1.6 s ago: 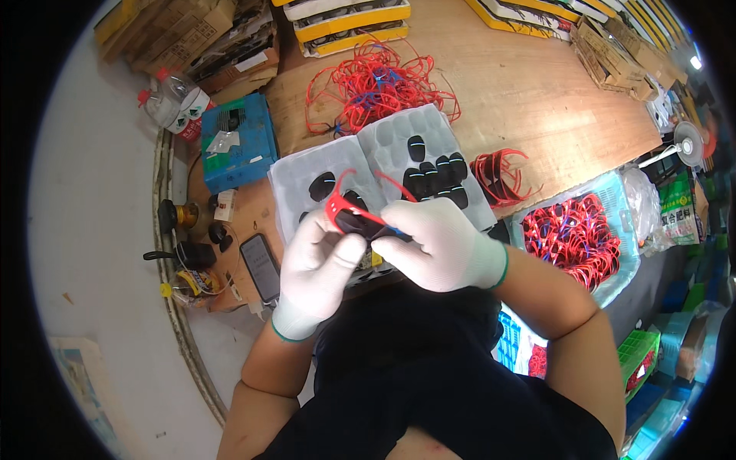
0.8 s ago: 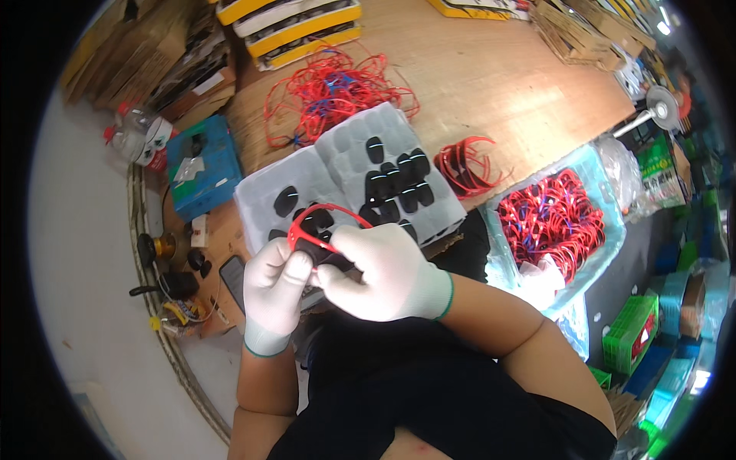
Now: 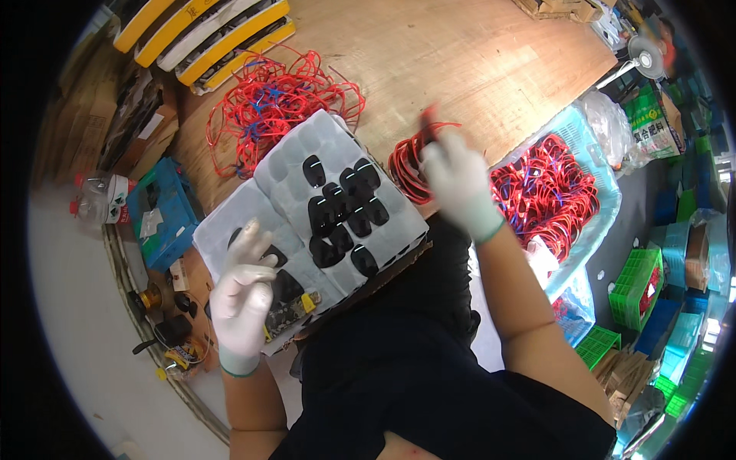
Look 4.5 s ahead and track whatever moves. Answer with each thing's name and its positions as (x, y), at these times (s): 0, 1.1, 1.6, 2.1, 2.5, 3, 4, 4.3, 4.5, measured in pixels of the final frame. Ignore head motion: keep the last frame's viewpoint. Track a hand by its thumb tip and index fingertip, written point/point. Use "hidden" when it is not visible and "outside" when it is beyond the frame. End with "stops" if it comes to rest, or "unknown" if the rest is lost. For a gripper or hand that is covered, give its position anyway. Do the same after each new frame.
red sunglasses with dark lenses: (431, 129) (420, 144) (428, 163) stops
red and blue sunglasses frame: hidden (250, 146) (210, 232) (298, 305) (288, 332) (285, 328) (303, 339) (281, 344) (279, 334)
dark sunglass lens: (314, 170) (314, 170) (315, 166) (308, 299) (297, 326) (295, 325) (312, 348) (290, 332) (290, 329)
left hand: (269, 287)/(273, 277) (261, 154)/(250, 149) (226, 247)/(214, 231) (308, 318)/(309, 303) (299, 349)/(308, 336) (288, 345)/(298, 343) (313, 357)/(301, 338) (298, 357)/(298, 329) (287, 355)/(294, 341)
right hand: (428, 158)/(431, 157) (399, 154)/(398, 140) (322, 170)/(318, 155) (328, 306)/(307, 271) (306, 302)/(301, 309) (308, 307)/(305, 324) (321, 343)/(321, 348) (309, 320)/(312, 334) (304, 319)/(307, 334)

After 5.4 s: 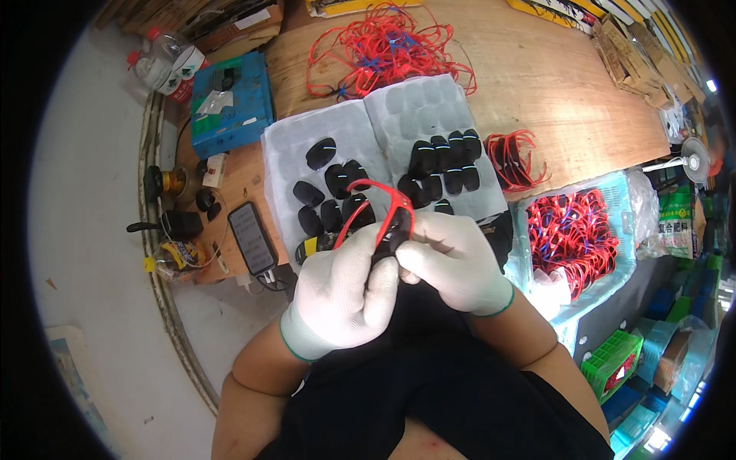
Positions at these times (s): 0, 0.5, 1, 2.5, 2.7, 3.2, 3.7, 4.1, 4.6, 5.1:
red and blue sunglasses frame: (377, 239) (402, 229) (418, 208) (409, 233) (405, 242) (427, 202) (432, 215) (428, 251) (420, 262) (540, 142)
dark sunglass lens: (393, 236) (425, 222) (447, 238) hidden hidden hidden hidden hidden hidden hidden
dark sunglass lens: (321, 153) (321, 153) (320, 148) (391, 242) (387, 242) (405, 198) (407, 201) (399, 234) (401, 258) (540, 136)
left hand: (386, 258)/(395, 225) (410, 250)/(419, 218) (332, 158)/(316, 139) (365, 236)/(394, 229) (365, 234)/(386, 232) (379, 177)/(388, 179) (404, 227)/(407, 213) (388, 257)/(397, 235) (393, 279)/(403, 260) (362, 200)/(366, 180)
right hand: (400, 250)/(389, 255) (428, 242)/(434, 221) (458, 259)/(449, 236) (410, 264)/(393, 265) (411, 264)/(397, 269) (426, 222)/(417, 217) (418, 231)/(425, 227) (412, 266)/(418, 256) (407, 285)/(436, 279) (531, 159)/(530, 153)

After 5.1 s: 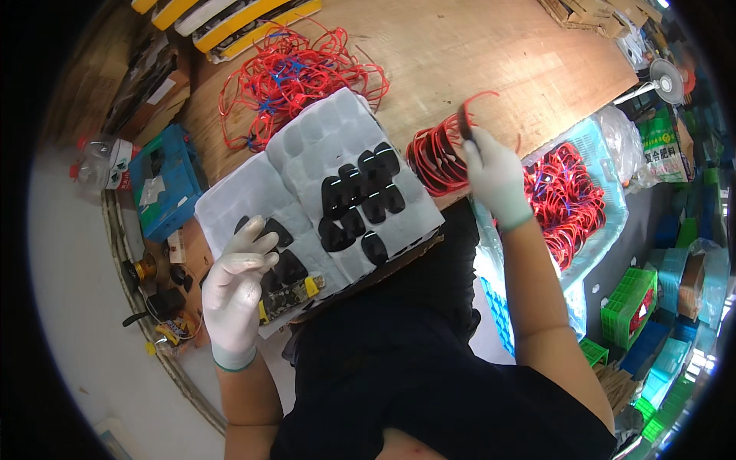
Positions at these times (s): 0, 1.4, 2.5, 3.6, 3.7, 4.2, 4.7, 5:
red and blue sunglasses frame: (469, 127) (454, 149) stops
red and blue sunglasses frame: hidden (218, 193) (276, 312) (315, 326) (319, 337) (318, 350) (329, 354) (315, 341)
dark sunglass lens: (333, 195) (336, 194) (356, 291) (333, 321) (337, 333) (333, 351) (343, 349) (331, 338)
left hand: (258, 287)/(261, 260) (219, 212)/(197, 228) (287, 362)/(278, 357) (347, 344)/(329, 326) (346, 351)/(335, 340) (325, 374)/(338, 363) (335, 367)/(338, 358) (321, 364)/(328, 351)
right hand: (461, 151)/(460, 143) (339, 208)/(341, 188) (365, 295)/(354, 275) (344, 318)/(333, 302) (347, 329)/(332, 323) (346, 342)/(355, 342) (349, 334)/(352, 339) (344, 341)/(341, 341)

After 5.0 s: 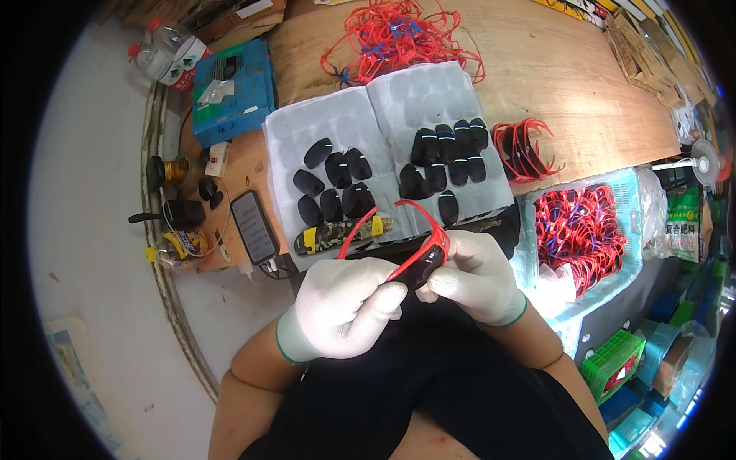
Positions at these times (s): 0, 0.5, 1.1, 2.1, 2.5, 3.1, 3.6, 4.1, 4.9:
red and blue sunglasses frame: (397, 270) (391, 261) (385, 294) (412, 245) (402, 261) (380, 255) (359, 230) (344, 246) (387, 237)
dark sunglass lens: (421, 268) (407, 263) (421, 306) (434, 264) hidden hidden hidden hidden hidden
dark sunglass lens: (317, 153) (317, 153) (317, 153) (375, 242) (382, 257) (365, 249) (343, 225) (333, 244) (371, 236)
left hand: (404, 294)/(415, 281) (408, 283)/(421, 247) (392, 292)/(406, 259) (372, 247)/(367, 212) (355, 243)/(383, 246) (343, 230)/(360, 228) (343, 236)/(343, 216) (339, 262)/(335, 232) (381, 252)/(384, 220)
right hand: (425, 279)/(419, 279) (413, 268)/(420, 286) (434, 313)/(429, 292) (402, 269)/(402, 244) (409, 280)/(402, 284) (389, 267)/(396, 268) (382, 252)/(390, 249) (382, 277)/(401, 274) (395, 268)/(414, 255)

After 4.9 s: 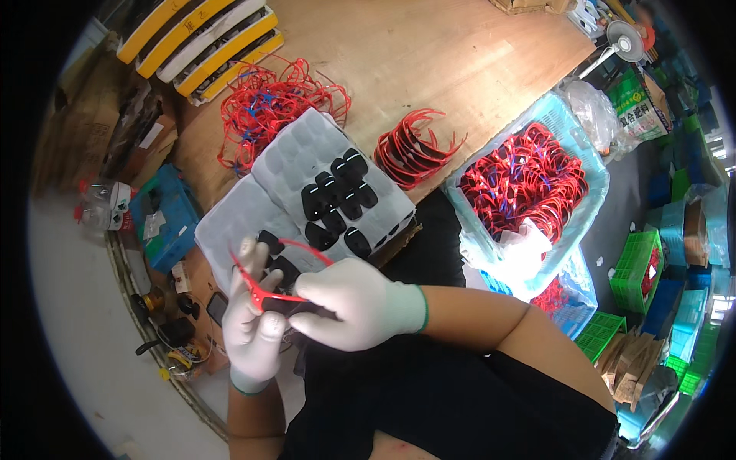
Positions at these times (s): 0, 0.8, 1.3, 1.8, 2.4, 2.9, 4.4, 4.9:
red and blue sunglasses frame: (297, 299) (426, 144) stops
red and blue sunglasses frame: hidden (240, 162) (182, 192) (253, 290) (284, 307) (282, 315) (315, 360) (296, 290)
dark sunglass lens: (313, 201) (313, 201) (312, 204) (333, 249) (296, 294) (295, 305) (329, 364) (308, 317)
left hand: (279, 319)/(284, 289) (233, 173)/(232, 169) (172, 187)/(185, 191) (265, 302)/(259, 281) (298, 319)/(301, 311) (294, 335)/(299, 321) (329, 369)/(329, 343) (251, 274)/(233, 271)
right hand: (305, 324)/(317, 307) (423, 136)/(430, 140) (322, 215)/(322, 191) (329, 265)/(327, 251) (299, 266)/(308, 271) (297, 291)/(306, 309) (339, 362)/(316, 330) (326, 325)/(287, 250)

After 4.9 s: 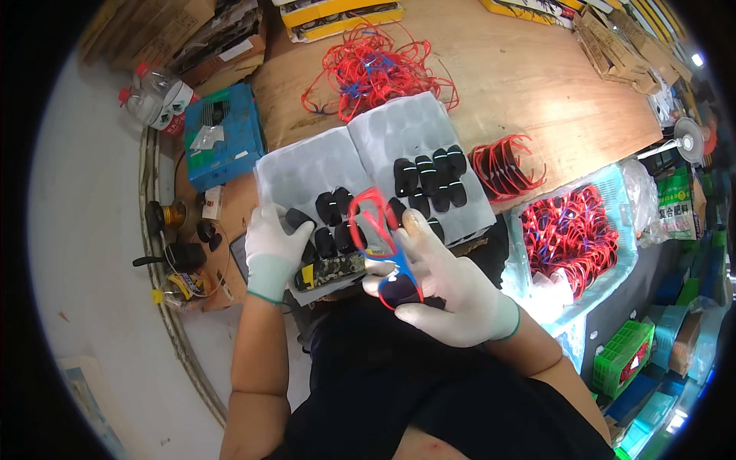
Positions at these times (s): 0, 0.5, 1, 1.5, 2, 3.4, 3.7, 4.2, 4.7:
red and blue sunglasses frame: (391, 259) (393, 275) (395, 280) (388, 272) (378, 294) (357, 300) (493, 142) (511, 155) (525, 159)
dark sunglass lens: (299, 220) (360, 274) (387, 281) (376, 275) (357, 297) (325, 300) hidden hidden hidden
left hand: (305, 226)/(284, 216) (336, 269)/(330, 252) (358, 274)/(380, 263) (350, 266)/(375, 263) (337, 291)/(345, 283) (336, 311)/(320, 233) (329, 277)/(328, 267) (368, 323)/(372, 312) (401, 354)/(401, 343)
right hand: (406, 304)/(399, 216) (407, 310)/(379, 240) (402, 306)/(387, 295) (399, 289)/(391, 296) (385, 306)/(395, 308) (367, 321)/(382, 311) (492, 162)/(493, 163) (514, 151)/(518, 155) (548, 213)/(549, 217)

